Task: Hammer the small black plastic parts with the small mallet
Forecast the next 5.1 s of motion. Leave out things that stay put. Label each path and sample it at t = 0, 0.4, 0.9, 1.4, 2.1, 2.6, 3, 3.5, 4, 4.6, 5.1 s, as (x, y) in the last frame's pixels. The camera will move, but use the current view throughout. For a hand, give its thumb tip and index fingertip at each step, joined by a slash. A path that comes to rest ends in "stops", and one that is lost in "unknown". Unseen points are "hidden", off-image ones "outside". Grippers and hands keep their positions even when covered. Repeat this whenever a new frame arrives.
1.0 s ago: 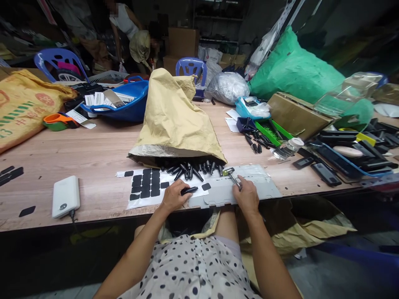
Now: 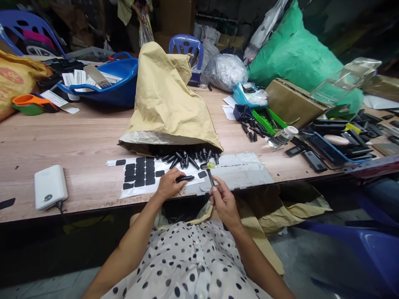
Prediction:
small mallet with yellow-green head: (211, 177) (196, 185) (197, 185) (228, 167) (226, 166) (226, 167) (225, 166) (224, 166) (225, 166) (196, 184) (197, 184)
small black plastic part: (185, 179) (184, 179) (183, 179) (185, 179) (194, 211) hidden hidden hidden hidden hidden hidden
small black plastic part: (174, 163) (174, 163) (174, 163) (174, 163) (174, 163) (174, 163) (174, 163) (167, 170) (181, 178) stops
left hand: (184, 180)/(186, 178) (185, 180)/(187, 177) (184, 180)/(186, 178) (185, 180)/(186, 178) (191, 214)/(194, 213) (184, 217)/(186, 215) (176, 168)/(176, 168) (167, 172)/(165, 172) (182, 181)/(181, 178) (184, 181)/(185, 177) (184, 181)/(185, 179)
right hand: (212, 187)/(209, 177) (199, 194)/(192, 182) (202, 193)/(195, 182) (234, 174)/(229, 168) (231, 174)/(227, 168) (230, 175)/(228, 169) (230, 175)/(227, 168) (229, 175)/(226, 168) (229, 174)/(228, 168) (201, 192)/(195, 181) (202, 193)/(195, 181)

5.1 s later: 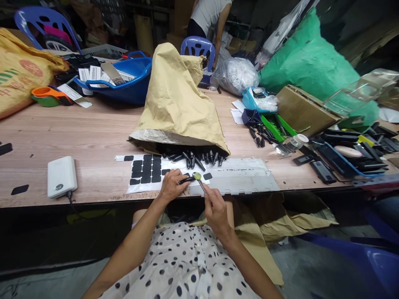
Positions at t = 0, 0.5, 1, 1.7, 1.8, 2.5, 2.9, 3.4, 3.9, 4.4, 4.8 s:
small mallet with yellow-green head: (201, 185) (221, 176) (222, 175) (221, 174) (221, 174) (220, 173) (220, 174) (213, 179) (199, 183) (211, 180) (228, 174)
small black plastic part: hidden hidden hidden hidden hidden (158, 153) (192, 176) (192, 177) (188, 177) (192, 177) (193, 177)
right hand: (206, 195)/(200, 182) (225, 185)/(220, 177) (229, 183)/(223, 175) (228, 183)/(223, 174) (228, 184)/(222, 174) (228, 183)/(223, 174) (227, 183)/(222, 174) (216, 187)/(212, 177) (207, 191)/(198, 181) (217, 189)/(210, 178) (234, 182)/(228, 176)

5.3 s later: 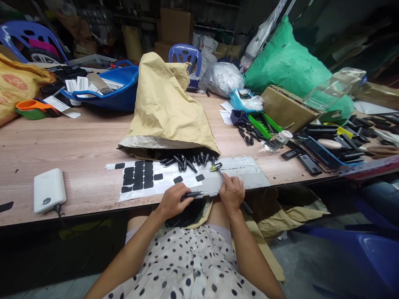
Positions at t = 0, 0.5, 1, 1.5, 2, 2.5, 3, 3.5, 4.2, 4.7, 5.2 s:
small mallet with yellow-green head: (221, 173) (220, 173) (219, 173) (220, 172) (221, 172) (200, 183) (197, 183) (198, 184) (222, 173) stops
small black plastic part: (170, 163) (170, 163) (169, 162) (175, 175) (186, 180) (186, 179) (185, 180) (185, 180) (188, 180) (188, 213) hidden
left hand: (190, 197)/(191, 196) (183, 220)/(186, 215) (169, 164)/(168, 161) (171, 180)/(170, 179) (183, 183)/(184, 179) (185, 183)/(187, 179) (185, 182)/(188, 179) (185, 182)/(187, 180) (186, 183)/(186, 181) (182, 217)/(184, 215) (166, 172)/(168, 165)
right hand: (227, 181)/(221, 173) (226, 181)/(221, 174) (225, 181)/(220, 173) (226, 181)/(221, 173) (226, 180)/(222, 173) (205, 191)/(198, 181) (203, 192)/(195, 182) (205, 192)/(196, 183) (228, 180)/(223, 173) stops

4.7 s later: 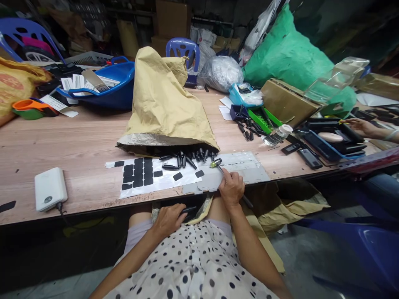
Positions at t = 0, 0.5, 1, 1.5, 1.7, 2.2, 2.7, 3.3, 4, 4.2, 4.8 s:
small mallet with yellow-green head: (220, 169) (219, 169) (219, 169) (217, 170) (199, 180) (198, 181) (213, 174) (220, 168) stops
small black plastic part: (170, 167) (171, 167) (188, 175) (187, 176) (186, 177) (186, 177) (187, 177) (190, 194) hidden hidden hidden
small black plastic part: (166, 158) (166, 158) (166, 158) (166, 158) (166, 158) (166, 158) (166, 158) (166, 158) (167, 158) (166, 157) (187, 175)
left hand: (183, 213)/(185, 211) (166, 169)/(168, 162) (180, 177)/(182, 175) (184, 178)/(186, 176) (185, 179)/(186, 177) (186, 179)/(187, 177) (186, 180)/(187, 177) (190, 196)/(191, 194) (168, 162)/(167, 158) (163, 160)/(162, 158) (185, 177)/(185, 175)
right hand: (226, 176)/(221, 169) (225, 176)/(220, 169) (224, 176)/(219, 169) (221, 178)/(216, 168) (204, 186)/(197, 176) (204, 189)/(195, 179) (218, 181)/(212, 172) (225, 174)/(220, 168) stops

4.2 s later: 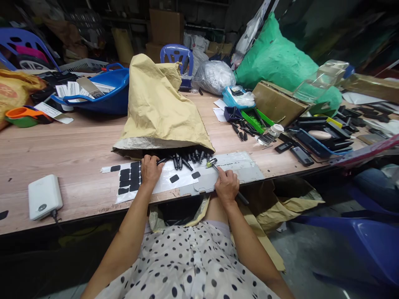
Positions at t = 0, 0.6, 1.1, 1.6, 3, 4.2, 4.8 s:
small mallet with yellow-green head: (216, 169) (217, 168) (195, 179) (195, 178) (218, 169) stops
small black plastic part: (163, 160) (184, 177) (182, 177) (183, 177) (191, 199) hidden hidden
small black plastic part: hidden hidden hidden hidden hidden (169, 168) (186, 178)
left hand: (160, 163)/(159, 161) (183, 179)/(182, 177) (182, 180)/(183, 177) (183, 180)/(183, 177) (186, 200)/(186, 198) (169, 173)/(167, 172) (184, 180)/(185, 178)
right hand: (221, 175)/(217, 168) (222, 174)/(218, 168) (200, 185)/(193, 176) (201, 186)/(192, 176) (222, 175)/(218, 169) stops

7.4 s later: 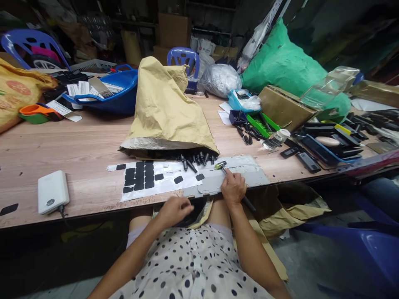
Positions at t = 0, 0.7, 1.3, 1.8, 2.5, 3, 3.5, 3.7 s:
small mallet with yellow-green head: (224, 171) (224, 171) (223, 171) (223, 171) (225, 171) (201, 185) (201, 182) (204, 183)
small black plastic part: hidden hidden (171, 171) (164, 170) (191, 179) stops
right hand: (228, 176)/(225, 170) (227, 177)/(224, 170) (227, 177)/(224, 170) (226, 176)/(223, 169) (228, 177)/(224, 169) (205, 190)/(198, 179) (206, 189)/(198, 180) (209, 188)/(202, 179)

